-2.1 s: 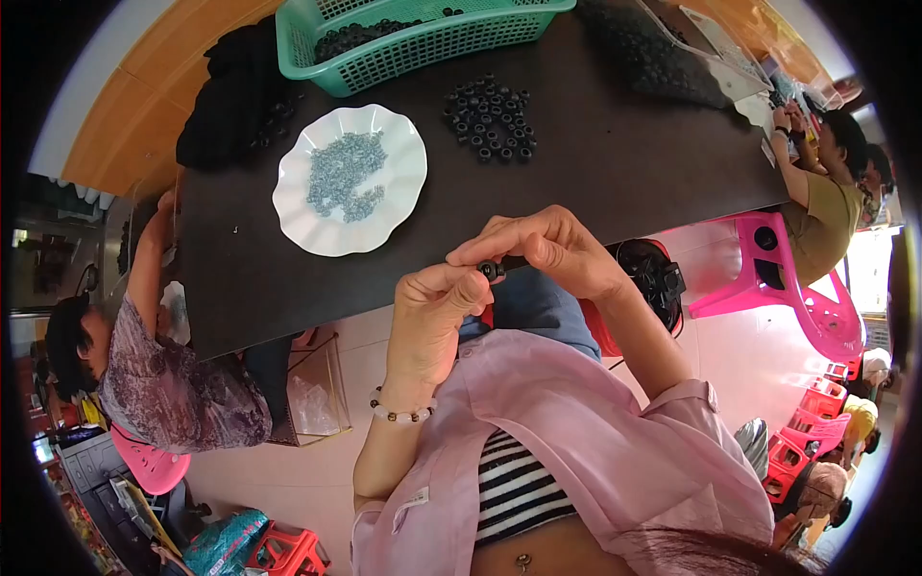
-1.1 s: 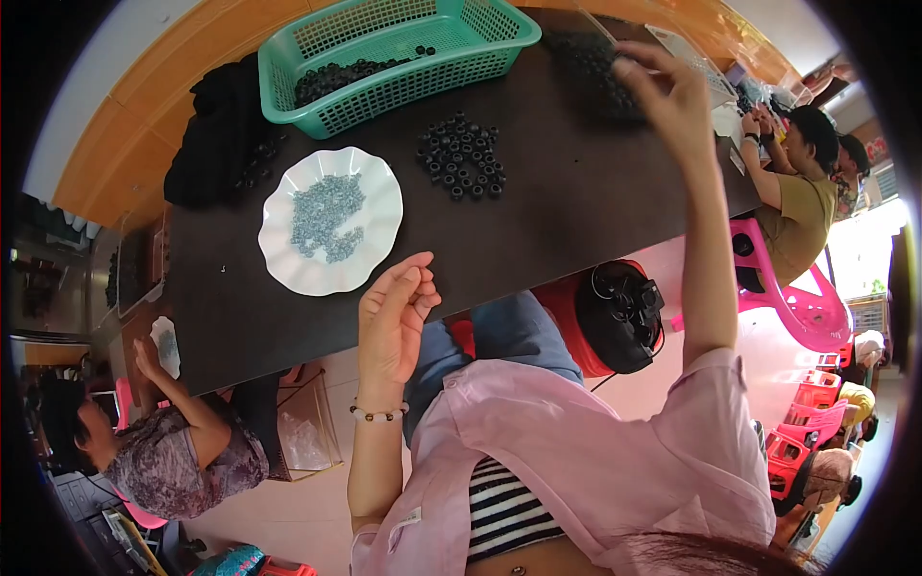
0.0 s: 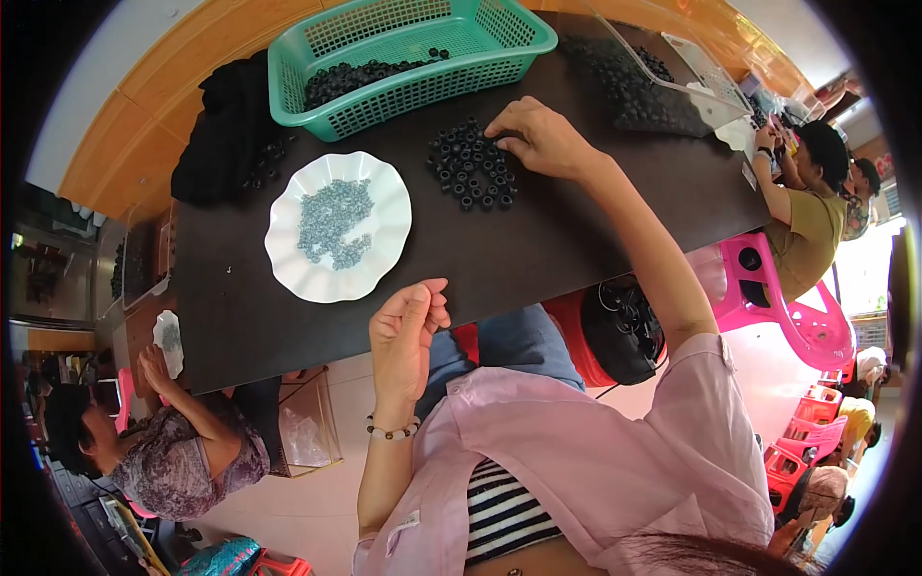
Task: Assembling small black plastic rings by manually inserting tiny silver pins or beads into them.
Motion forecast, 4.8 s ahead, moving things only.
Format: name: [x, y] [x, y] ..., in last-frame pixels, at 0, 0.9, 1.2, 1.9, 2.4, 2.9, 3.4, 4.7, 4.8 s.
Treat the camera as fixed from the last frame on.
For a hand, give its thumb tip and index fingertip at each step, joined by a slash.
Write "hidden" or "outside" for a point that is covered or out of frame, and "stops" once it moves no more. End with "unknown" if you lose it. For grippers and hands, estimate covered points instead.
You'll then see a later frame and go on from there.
small black plastic ring: hidden [475, 252] [472, 270] [478, 288] [468, 292] [467, 299] [459, 305] [420, 302] [421, 302]
left hand: [419, 290]/[440, 283] [438, 267]/[468, 262] [447, 277]/[474, 278] [450, 293]/[471, 291] [446, 293]/[468, 296] [432, 291]/[460, 300] [441, 310]/[459, 306] [405, 309]/[430, 299] [405, 309]/[431, 301]
right hand: [507, 144]/[495, 134] [489, 262]/[469, 220] [481, 287]/[466, 255] [489, 296]/[472, 277] [473, 305]/[459, 277] [472, 313]/[465, 289] [470, 314]/[453, 297] [387, 236]/[373, 239] [388, 237]/[374, 238]

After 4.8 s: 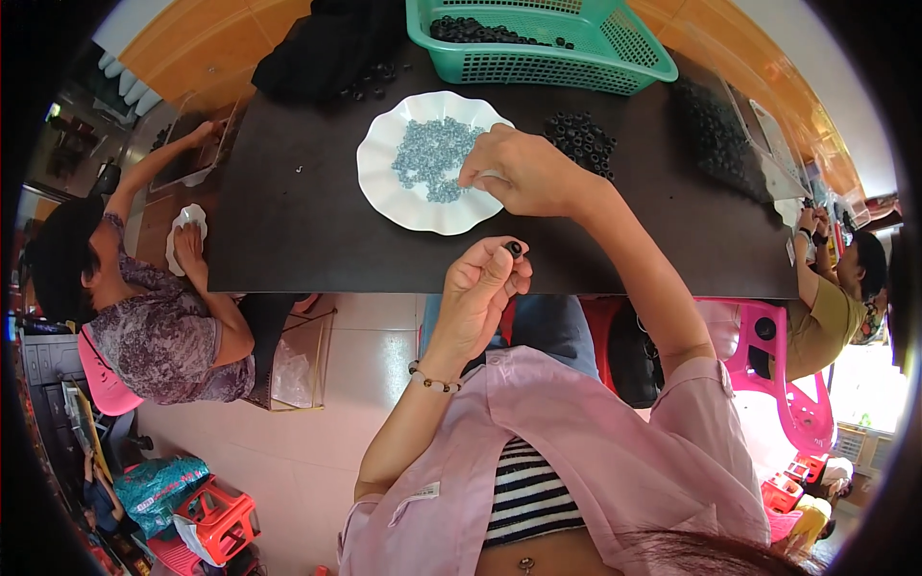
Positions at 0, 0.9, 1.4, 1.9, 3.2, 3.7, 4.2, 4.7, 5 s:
small black plastic ring: [513, 249] [510, 238] [515, 239] [517, 242] [511, 239] [512, 239] [512, 241] [527, 248] [531, 258]
tiny translucent silver bead: hidden [488, 170] [524, 233] [519, 237] [511, 239] [512, 239] [513, 242] [529, 249] [533, 258]
small black plastic cap ring: hidden hidden hidden hidden [582, 124] [600, 111] [608, 144] [562, 236] [548, 255]
left hand: [499, 249]/[519, 252] [497, 239]/[519, 239] [506, 242]/[520, 233] [513, 246]/[524, 236] [502, 239]/[517, 241] [502, 241]/[517, 241] [502, 245]/[521, 239] [513, 251]/[531, 249] [516, 261]/[536, 253]
right hand: [488, 183]/[473, 180] [503, 167]/[500, 162] [538, 232]/[537, 228] [528, 237]/[526, 224] [588, 124]/[589, 118] [607, 113]/[600, 104] [621, 148]/[610, 138] [570, 238]/[568, 224] [556, 256]/[551, 246]

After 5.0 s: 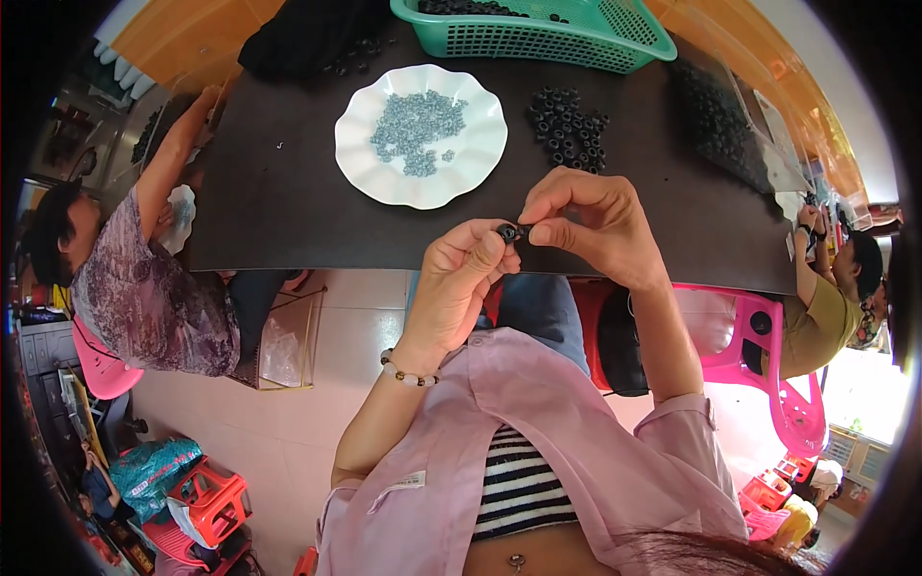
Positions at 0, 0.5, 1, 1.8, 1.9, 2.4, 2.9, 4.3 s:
small black plastic ring: [507, 233] [507, 237] [507, 251] [507, 258] [505, 261] [513, 293] [520, 257] hidden
small black plastic cap ring: [524, 230] [518, 237] [518, 249] [516, 258] [515, 261] [520, 292] [527, 257] hidden
left hand: [490, 236]/[513, 229] [493, 242]/[509, 233] [505, 251]/[508, 245] [500, 259]/[510, 260] [498, 262]/[509, 263] [503, 293]/[511, 291] [507, 262]/[516, 263] [481, 217]/[501, 207]
right hand: [533, 232]/[528, 221] [527, 243]/[525, 227] [522, 256]/[519, 241] [522, 265]/[491, 239] [520, 270]/[491, 244] [521, 305]/[500, 277] [521, 269]/[501, 244] [694, 115]/[697, 103]

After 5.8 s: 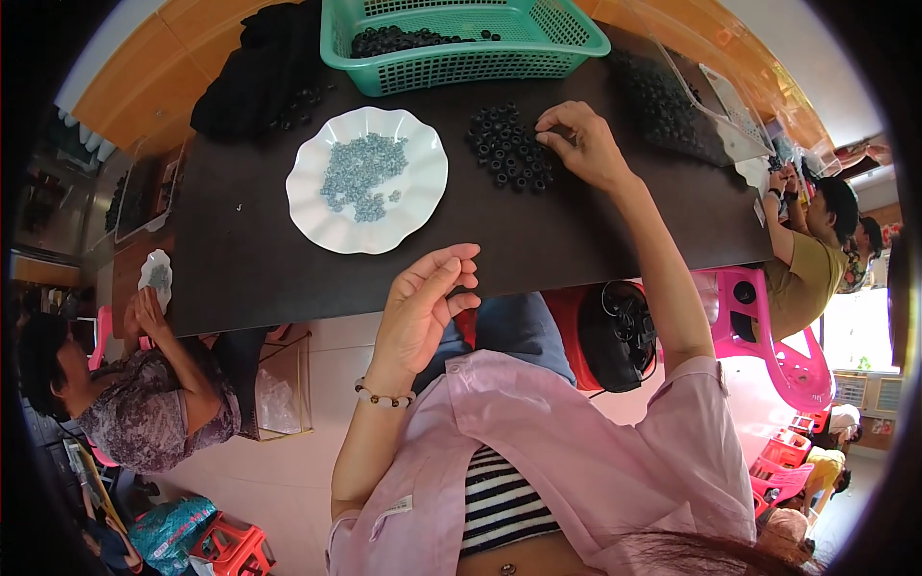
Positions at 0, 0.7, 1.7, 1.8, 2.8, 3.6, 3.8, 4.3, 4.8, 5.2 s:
small black plastic ring: hidden hidden [495, 267] [493, 269] [478, 274] [437, 254] [458, 250] [454, 238] [442, 248] [433, 256]
left hand: [453, 262]/[472, 248] [453, 263]/[474, 250] [469, 271]/[487, 275] [468, 272]/[487, 275] [459, 277]/[475, 279] [439, 258]/[443, 249] [457, 265]/[456, 249] [461, 252]/[462, 242] [426, 248]/[435, 237] [434, 262]/[444, 246]
right hand: [547, 137]/[543, 125] [550, 136]/[546, 127] [506, 279]/[490, 253] [504, 280]/[487, 255] [483, 286]/[475, 261] [545, 122]/[538, 115] [540, 124]/[537, 116] [551, 104]/[555, 103] [539, 89]/[542, 89] [524, 124]/[530, 122]

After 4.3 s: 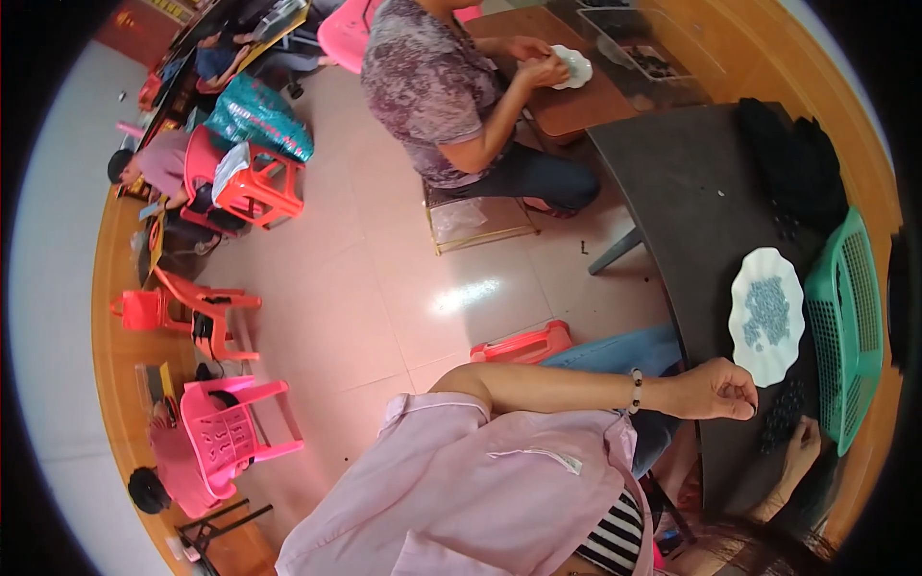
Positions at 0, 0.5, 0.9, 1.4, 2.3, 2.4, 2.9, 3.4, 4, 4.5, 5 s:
small black plastic ring: [752, 408] [747, 402] [742, 398] [736, 392] [736, 381] [741, 376] [760, 354] hidden hidden hidden hidden
left hand: [746, 417]/[747, 412] [755, 396]/[754, 395] [742, 401]/[743, 400] [735, 387]/[731, 395] [734, 378]/[735, 385] [738, 372]/[740, 376] [776, 345]/[763, 361] [775, 356]/[758, 369] [776, 372]/[756, 382] [775, 358]/[761, 360] [787, 350]/[766, 369]
right hand: [804, 421]/[803, 423] [815, 411]/[814, 412] [795, 411]/[796, 414] [798, 391]/[805, 383] [768, 360]/[771, 354] [769, 361]/[772, 354] [774, 373]/[783, 367] [770, 379]/[782, 370] [770, 384]/[785, 366] [773, 379]/[787, 365] [782, 367]/[783, 358]

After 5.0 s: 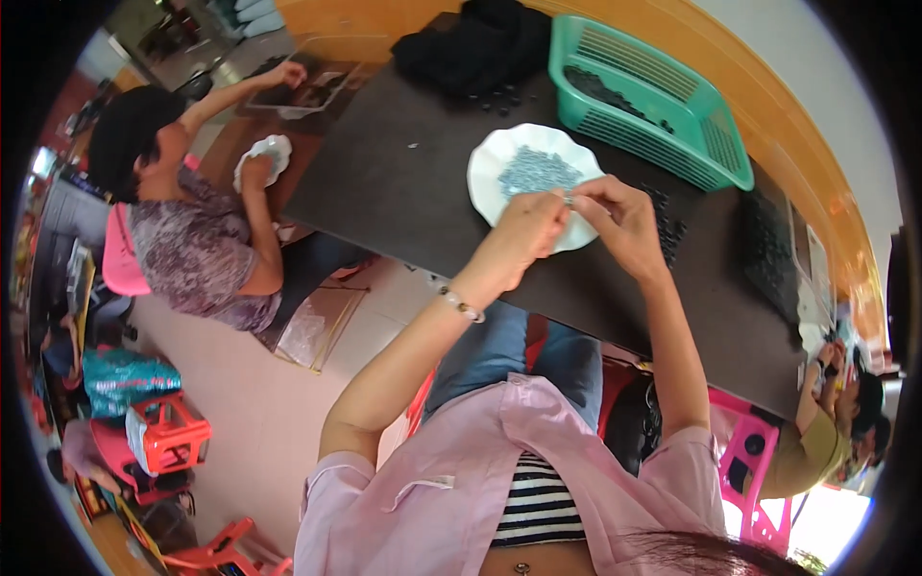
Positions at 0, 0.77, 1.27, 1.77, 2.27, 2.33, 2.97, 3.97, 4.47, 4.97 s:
tiny translucent silver bead: [568, 197] [573, 192] [563, 197] [602, 238] [615, 230] [615, 230] [615, 230] [618, 240] [619, 281] [618, 275]
left hand: [562, 190]/[562, 223] [558, 193]/[564, 207] [558, 192]/[559, 205] [596, 233]/[597, 259] [609, 263]/[605, 274] [609, 264]/[606, 276] [603, 287]/[605, 300] [594, 258]/[604, 271] [616, 275]/[604, 286] [614, 272]/[604, 285]
right hand: [579, 204]/[574, 197] [583, 193]/[580, 186] [577, 200]/[574, 192] [609, 252]/[609, 247] [620, 275]/[626, 279] [623, 274]/[627, 281] [663, 272]/[654, 288] [628, 250]/[633, 240] [629, 293]/[630, 277] [622, 284]/[627, 274]

